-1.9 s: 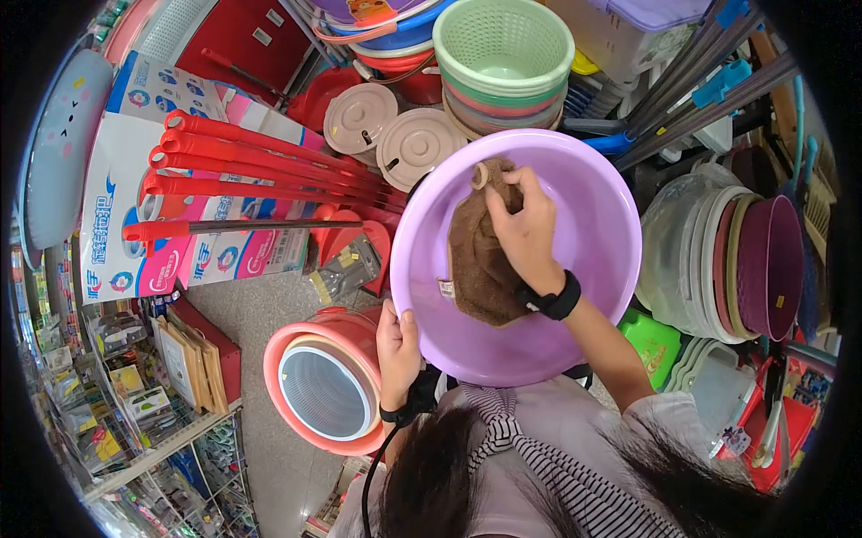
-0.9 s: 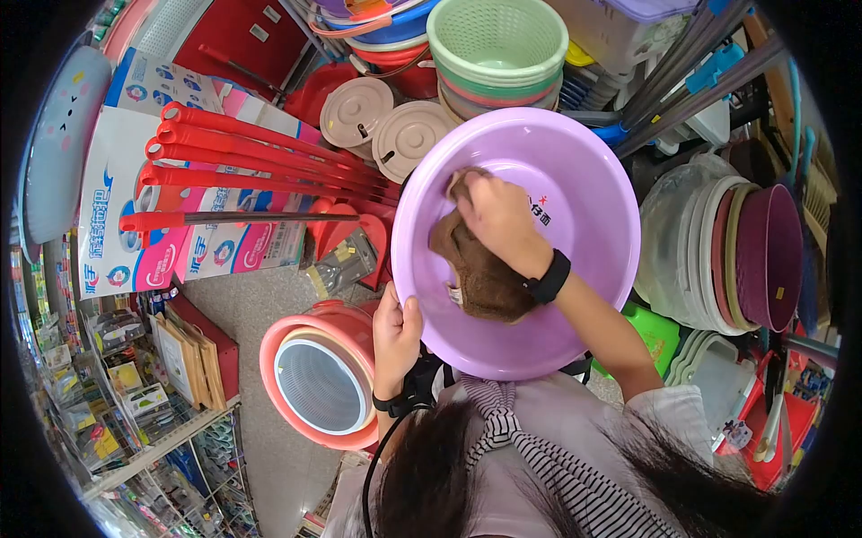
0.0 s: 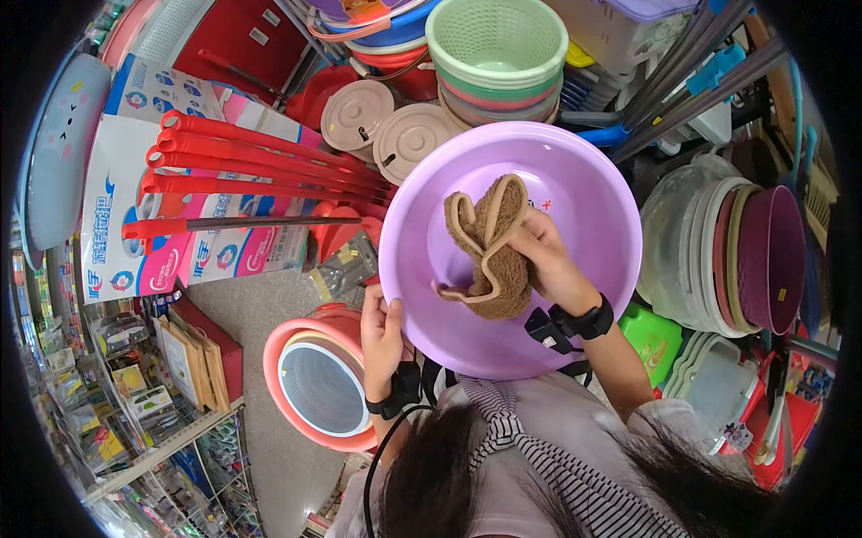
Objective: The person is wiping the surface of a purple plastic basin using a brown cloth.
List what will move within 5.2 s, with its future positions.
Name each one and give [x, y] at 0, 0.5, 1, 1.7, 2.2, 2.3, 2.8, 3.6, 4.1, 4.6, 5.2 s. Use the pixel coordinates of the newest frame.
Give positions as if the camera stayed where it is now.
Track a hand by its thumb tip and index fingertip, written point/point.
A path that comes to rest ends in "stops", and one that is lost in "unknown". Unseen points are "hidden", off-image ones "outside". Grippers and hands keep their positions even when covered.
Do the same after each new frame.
brown cloth: [489, 247] [556, 215] [502, 223] [521, 232] [483, 240] [481, 243] [457, 269] [568, 200] [475, 223] [462, 251] [567, 274]
left hand: [396, 299]/[398, 290] [390, 272]/[390, 253] [419, 281]/[398, 255] [419, 288]/[400, 262] [421, 285]/[402, 257] [420, 287]/[401, 259] [429, 296]/[402, 261] [403, 297]/[392, 266] [421, 297]/[402, 266] [418, 302]/[402, 270] [420, 311]/[402, 278]
right hand: [504, 229]/[472, 220] [597, 189]/[599, 142] [477, 216]/[486, 178] [532, 195]/[528, 169] [480, 255]/[481, 212] [472, 259]/[477, 210] [447, 283]/[451, 245] [580, 187]/[581, 145] [444, 245]/[469, 190] [453, 264]/[446, 247] [564, 228]/[566, 223]

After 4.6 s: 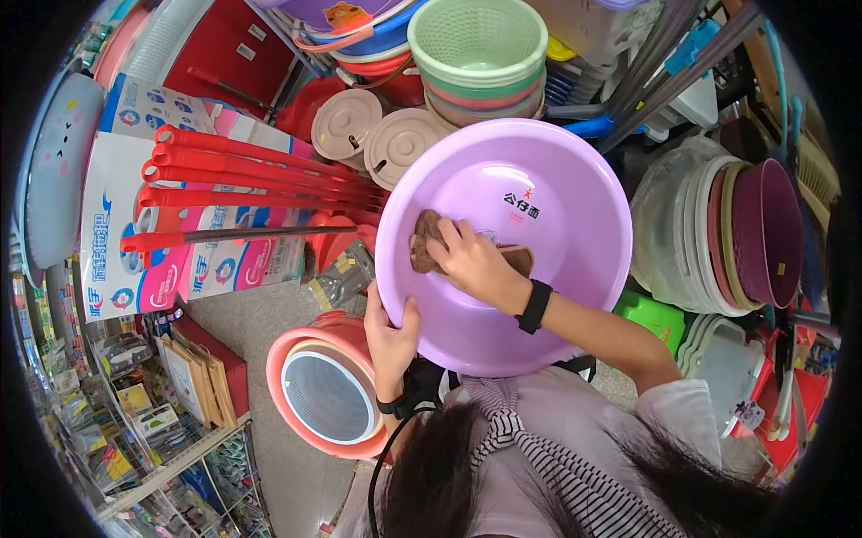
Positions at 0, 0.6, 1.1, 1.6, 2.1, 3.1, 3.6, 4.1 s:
brown cloth: [455, 249] [562, 266] [481, 328] [505, 346] [517, 354] [544, 334] [496, 230] [455, 249]
left hand: [414, 302]/[397, 271] [417, 310]/[397, 279] [413, 309]/[395, 280] [404, 295]/[382, 261] [400, 293]/[380, 260] [401, 291]/[381, 258] [407, 300]/[393, 273] [405, 306]/[390, 279]
right hand: [448, 263]/[439, 246] [556, 220]/[558, 215] [479, 335]/[474, 312] [493, 361]/[483, 339] [515, 352]/[509, 338] [539, 335]/[538, 322] [489, 216]/[503, 184] [443, 273]/[434, 242]

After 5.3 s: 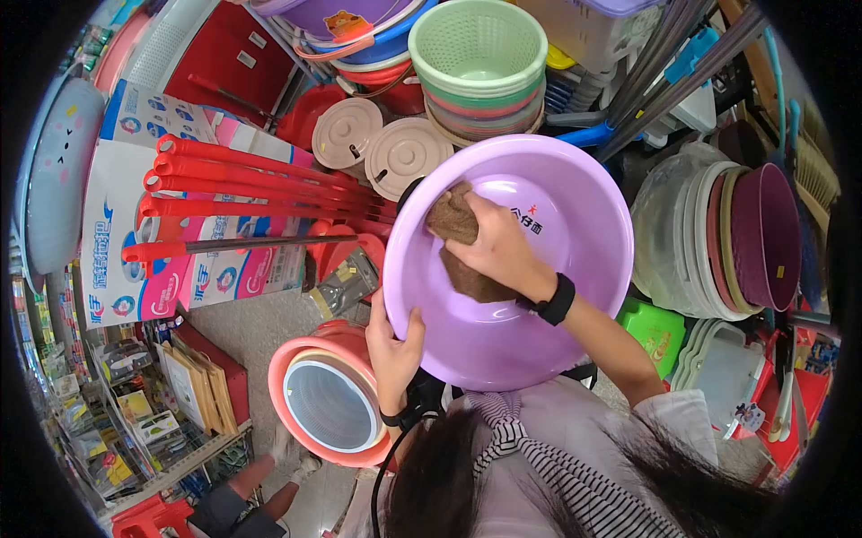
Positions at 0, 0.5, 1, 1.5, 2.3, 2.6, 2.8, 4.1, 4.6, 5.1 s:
brown cloth: [467, 245] [432, 262] [434, 255] [437, 248] [435, 263] [483, 220] [446, 239] [507, 221] [470, 251] [531, 230]
left hand: [416, 311]/[401, 282] [412, 310]/[397, 284] [417, 312]/[402, 289] [418, 315]/[404, 293] [427, 326]/[407, 309] [431, 334]/[404, 307] [431, 330]/[404, 308] [422, 306]/[412, 291] [427, 303]/[418, 302] [420, 309]/[414, 312]
right hand: [454, 241]/[464, 202] [432, 285]/[436, 244] [438, 279]/[441, 237] [436, 266]/[445, 228] [440, 281]/[438, 244] [481, 221]/[493, 188] [450, 253]/[459, 211] [496, 226]/[504, 186] [459, 275]/[452, 249] [532, 214]/[538, 198]

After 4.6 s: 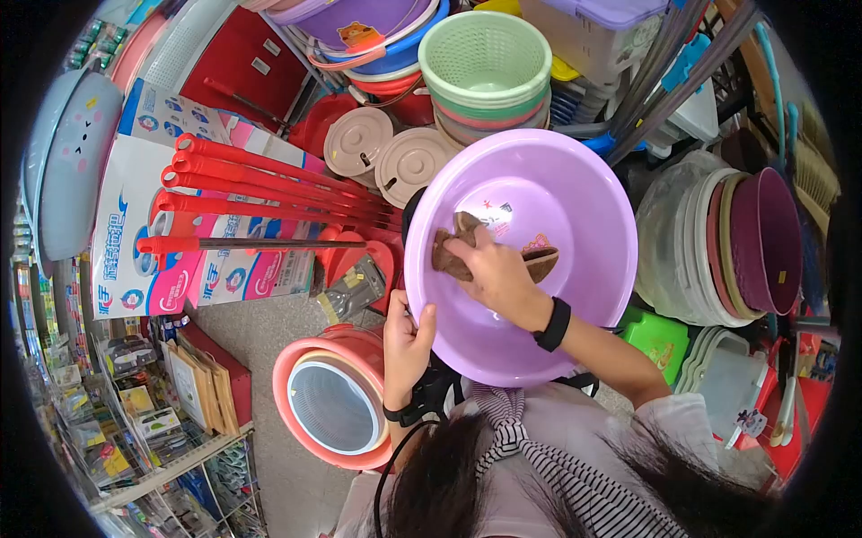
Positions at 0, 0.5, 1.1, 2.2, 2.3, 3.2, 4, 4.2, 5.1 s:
brown cloth: [474, 256] [534, 236] [489, 306] [449, 261] [464, 255] [506, 244] [484, 332] [470, 317] [523, 208]
left hand: [431, 303]/[423, 302] [424, 309]/[418, 313] [420, 314]/[415, 318] [430, 311]/[422, 300] [433, 316]/[425, 304] [429, 318]/[421, 313] [433, 317]/[424, 316] [427, 318]/[416, 303] [450, 340]/[452, 320]
right hand: [464, 278]/[457, 253] [535, 221]/[541, 206] [482, 312]/[476, 284] [432, 270]/[447, 231] [446, 250]/[459, 215] [509, 207]/[517, 189] [484, 324]/[478, 308] [472, 326]/[462, 293] [516, 214]/[528, 174]

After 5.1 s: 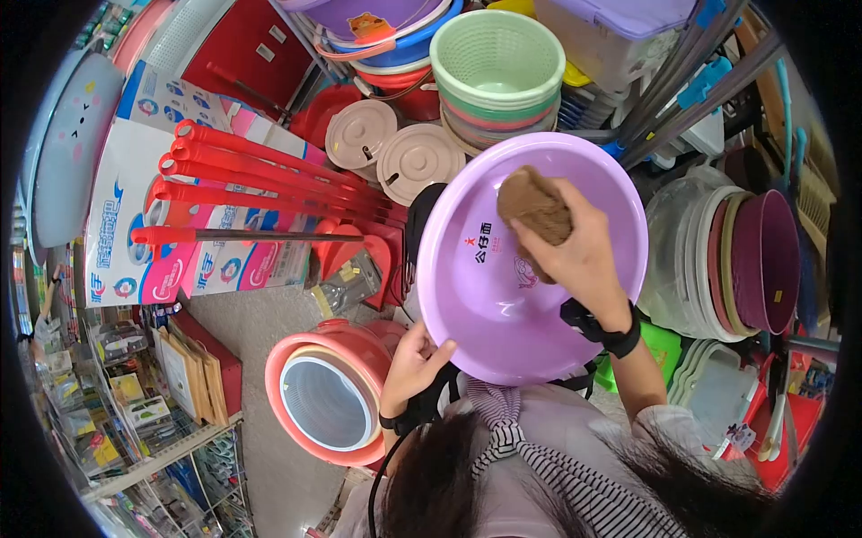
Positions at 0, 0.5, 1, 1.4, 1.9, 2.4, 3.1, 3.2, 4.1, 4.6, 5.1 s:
purple plastic basin: [532, 258] [519, 254] [522, 255] [521, 260] [520, 268] [517, 278] [518, 277] [522, 275] [519, 267] [522, 272] [515, 269]
brown cloth: [533, 218] [450, 296] [450, 290] [459, 271] [502, 261] [535, 307] [493, 236] [498, 229] [462, 318] [495, 229] [423, 255]
left hand: [450, 344]/[453, 323] [416, 295]/[413, 282] [416, 299]/[418, 293] [428, 312]/[426, 309] [422, 322]/[420, 321] [418, 323]/[416, 324] [414, 326]/[412, 327] [419, 322]/[416, 323] [417, 320]/[412, 317] [422, 321]/[417, 319] [414, 317]/[402, 307]
right hand: [526, 224]/[540, 183] [446, 314]/[432, 279] [445, 291]/[438, 254] [457, 260]/[458, 218] [497, 226]/[487, 200] [554, 283]/[559, 275] [476, 224]/[487, 200] [503, 199]/[513, 180] [447, 331]/[440, 307] [488, 234]/[510, 181] [418, 288]/[400, 247]

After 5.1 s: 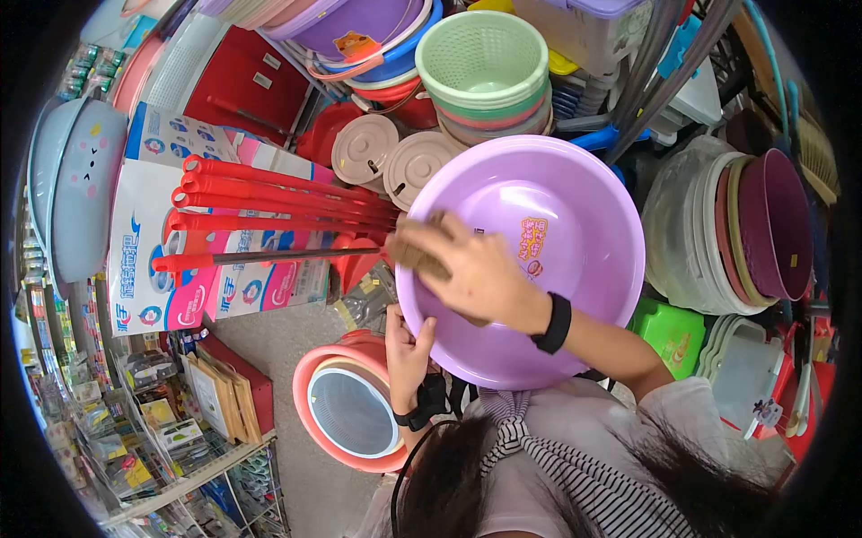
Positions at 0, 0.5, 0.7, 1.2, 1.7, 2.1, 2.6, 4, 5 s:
purple plastic basin: [520, 262] [521, 264] [527, 261] [525, 268] [526, 273] [525, 271] [524, 269] [497, 261] [452, 186]
brown cloth: [424, 256] [476, 269] [474, 259] [535, 265] [514, 337] [476, 320] [501, 273] [691, 248] [542, 341]
left hand: [425, 317]/[413, 308] [442, 326]/[420, 314] [450, 325]/[426, 316] [441, 324]/[425, 319] [443, 325]/[428, 321] [442, 326]/[428, 321] [440, 321]/[428, 319] [390, 281]/[371, 259] [348, 348]/[371, 239]
right hand: [423, 288]/[401, 250] [477, 286]/[456, 270] [478, 248]/[473, 200] [541, 219]/[538, 210] [523, 329]/[518, 322] [479, 309]/[476, 294] [512, 250]/[503, 226] [725, 251]/[696, 208] [539, 342]/[522, 330]

